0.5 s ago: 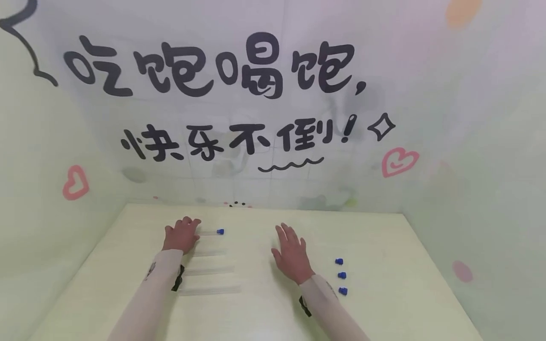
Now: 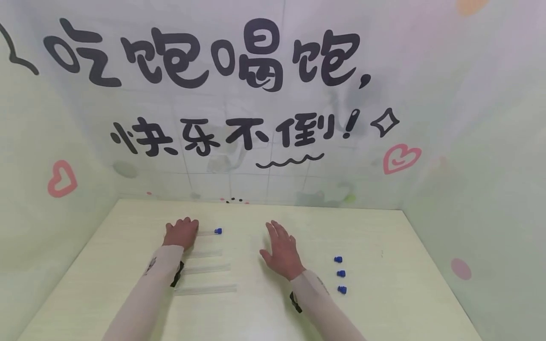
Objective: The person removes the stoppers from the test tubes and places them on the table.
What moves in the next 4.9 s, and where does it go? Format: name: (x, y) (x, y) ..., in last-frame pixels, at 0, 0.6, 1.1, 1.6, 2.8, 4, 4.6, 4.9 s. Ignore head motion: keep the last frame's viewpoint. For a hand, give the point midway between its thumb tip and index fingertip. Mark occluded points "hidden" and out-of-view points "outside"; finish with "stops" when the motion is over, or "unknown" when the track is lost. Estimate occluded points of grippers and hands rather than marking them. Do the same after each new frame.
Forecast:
clear test tube: (193, 233) (206, 234) (229, 243) (242, 253) (252, 262) (231, 237) (217, 229) (209, 234)
blue stopper: (218, 231) (234, 234) (259, 248) (274, 252) (284, 266) (307, 244) (323, 241) (331, 242)
left hand: (188, 231) (204, 235) (227, 245) (240, 254) (249, 264) (229, 237) (214, 228) (206, 228)
right hand: (256, 236) (250, 238) (252, 243) (262, 255) (272, 269) (296, 245) (311, 243) (319, 244)

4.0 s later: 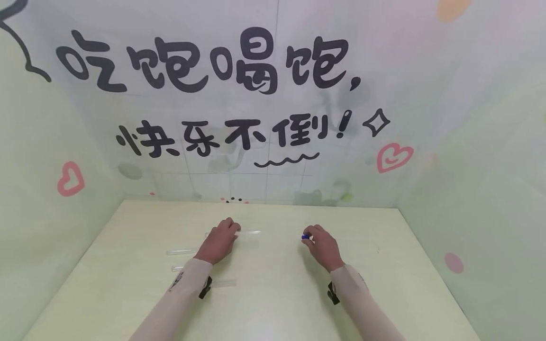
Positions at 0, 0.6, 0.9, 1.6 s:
clear test tube: (234, 233) (220, 227) (212, 233) (203, 235)
blue stopper: (305, 237) (320, 234) (328, 235) (330, 239)
left hand: (231, 234) (216, 227) (208, 227) (198, 234)
right hand: (296, 239) (310, 236) (317, 237) (321, 242)

